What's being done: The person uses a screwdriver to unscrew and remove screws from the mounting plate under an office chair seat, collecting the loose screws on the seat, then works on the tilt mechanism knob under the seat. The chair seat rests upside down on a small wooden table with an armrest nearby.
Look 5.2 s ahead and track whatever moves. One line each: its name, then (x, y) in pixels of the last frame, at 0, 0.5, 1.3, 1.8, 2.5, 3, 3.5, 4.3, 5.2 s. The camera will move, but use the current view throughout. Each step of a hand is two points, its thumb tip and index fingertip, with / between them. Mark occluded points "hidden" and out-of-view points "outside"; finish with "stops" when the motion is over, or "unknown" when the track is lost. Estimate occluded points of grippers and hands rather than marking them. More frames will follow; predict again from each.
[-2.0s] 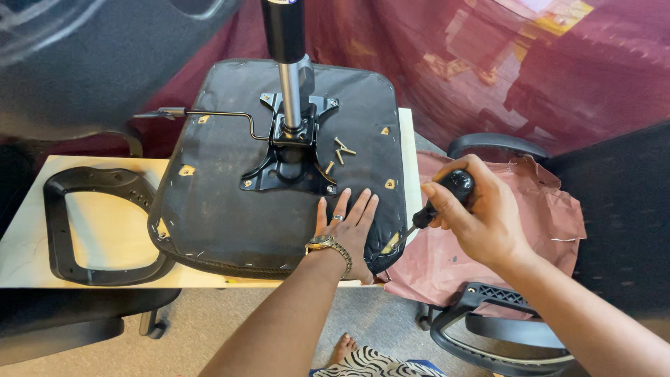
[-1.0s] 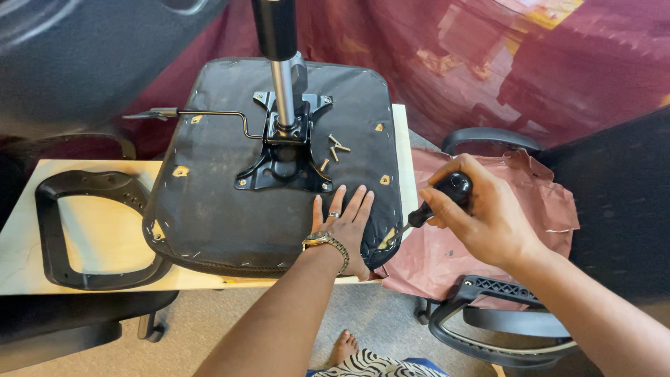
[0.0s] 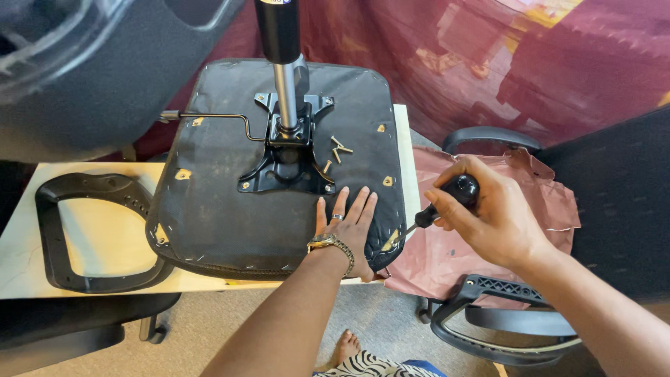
black-handled screwdriver: (431, 213) (418, 265) (446, 222) (446, 212) (439, 216) (435, 216) (435, 213) (427, 211) (434, 212)
right hand: (431, 195)/(441, 191) (408, 248)/(423, 243) (453, 195)/(466, 199) (455, 176)/(452, 180) (448, 158)/(448, 185) (446, 164)/(448, 190) (440, 165)/(450, 188) (420, 185)/(432, 167) (423, 224)/(435, 177)

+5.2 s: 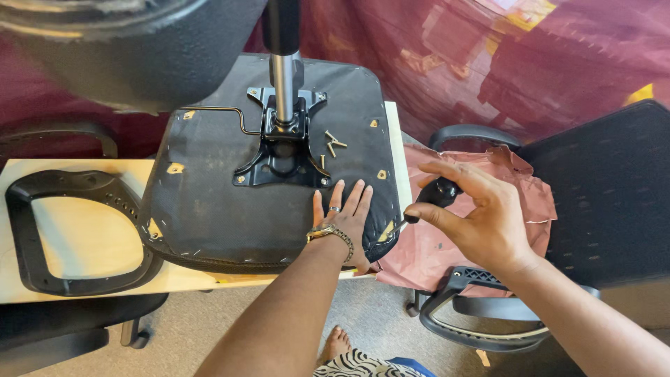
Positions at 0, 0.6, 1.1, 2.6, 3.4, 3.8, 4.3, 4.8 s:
left hand: (366, 278)/(368, 187) (362, 275)/(367, 187) (358, 275)/(367, 187) (359, 277)/(366, 188) (356, 280)/(366, 190) (356, 283)/(366, 192) (376, 255)/(365, 194) (381, 244)/(364, 194)
right hand: (413, 214)/(424, 170) (414, 204)/(430, 167) (423, 186)/(425, 162) (445, 178)/(434, 157) (433, 183)/(427, 163) (437, 186)/(429, 159) (439, 193)/(435, 167) (448, 192)/(442, 165)

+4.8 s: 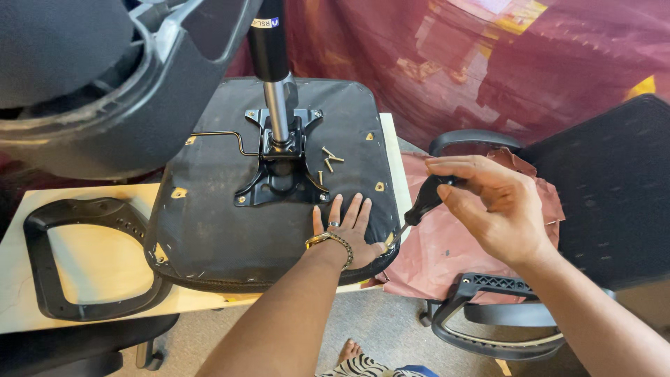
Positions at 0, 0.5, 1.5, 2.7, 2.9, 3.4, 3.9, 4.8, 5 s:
right hand: (442, 195)/(434, 169) (444, 186)/(438, 164) (445, 185)/(442, 158) (440, 192)/(435, 161) (427, 195)/(429, 171) (433, 180)/(435, 161) (431, 181)/(427, 154) (440, 188)/(431, 153) (427, 189)/(429, 160)

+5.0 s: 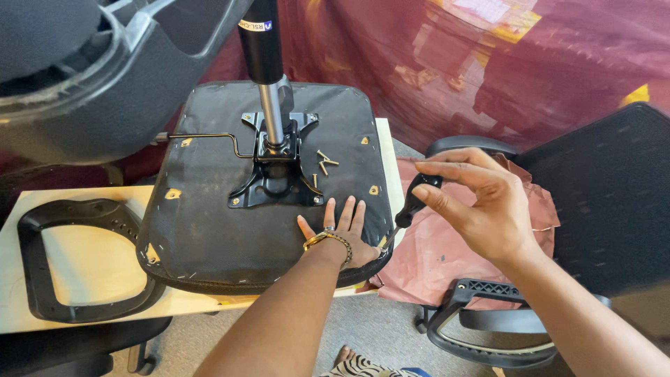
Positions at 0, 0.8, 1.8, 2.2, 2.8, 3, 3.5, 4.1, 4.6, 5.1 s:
black-handled screwdriver: (411, 206) (416, 203) (355, 205) (319, 198) (312, 201) stops
left hand: (381, 253)/(360, 203) (380, 254)/(362, 204) (348, 179)/(355, 188) (321, 216)/(305, 210) (316, 223)/(300, 219) (317, 223)/(300, 219) (318, 222)/(300, 218) (318, 223)/(301, 221) (314, 211)/(305, 208) (314, 226)/(302, 225)
right hand: (419, 195)/(420, 166) (426, 200)/(426, 161) (370, 236)/(387, 220) (375, 252)/(382, 240) (385, 251)/(385, 244) (383, 247)/(387, 242) (385, 250)/(384, 245) (383, 254)/(387, 245) (380, 254)/(392, 252) (383, 259)/(378, 256)

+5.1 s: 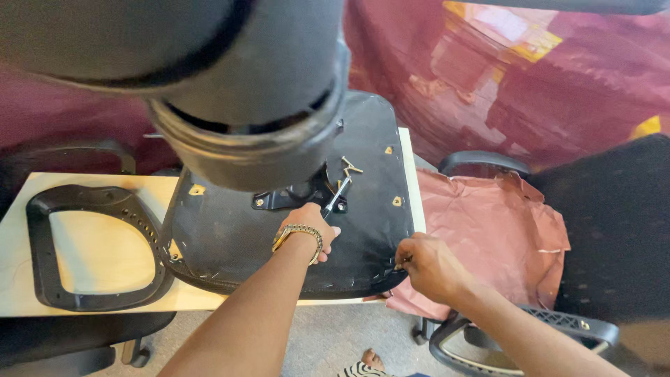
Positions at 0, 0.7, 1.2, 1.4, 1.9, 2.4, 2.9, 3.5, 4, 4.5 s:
right hand: (405, 263)/(400, 260) (408, 254)/(410, 249) (403, 259)/(406, 247) (405, 258)/(410, 251) (408, 258)/(405, 243) (406, 258)/(413, 250) (405, 256)/(413, 252) (404, 257)/(417, 250) (401, 253)/(415, 252) (401, 257)/(419, 255)

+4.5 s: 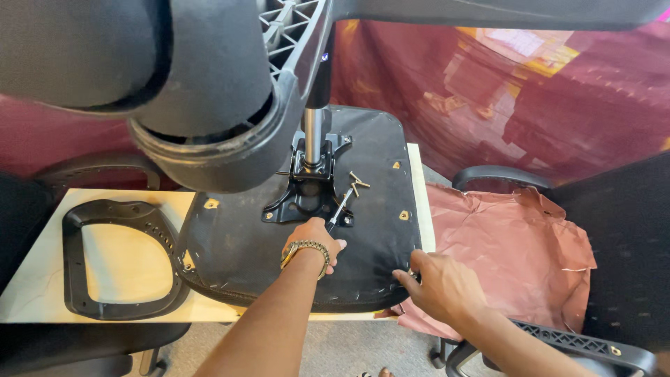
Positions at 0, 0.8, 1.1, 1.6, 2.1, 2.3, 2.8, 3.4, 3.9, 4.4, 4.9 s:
right hand: (401, 276)/(420, 276) (404, 282)/(412, 268) (415, 276)/(409, 264) (405, 280)/(411, 266) (407, 272)/(413, 270) (412, 279)/(409, 265) (402, 276)/(409, 264) (406, 274)/(412, 270) (406, 276)/(422, 273) (409, 276)/(409, 266) (408, 274)/(420, 272)

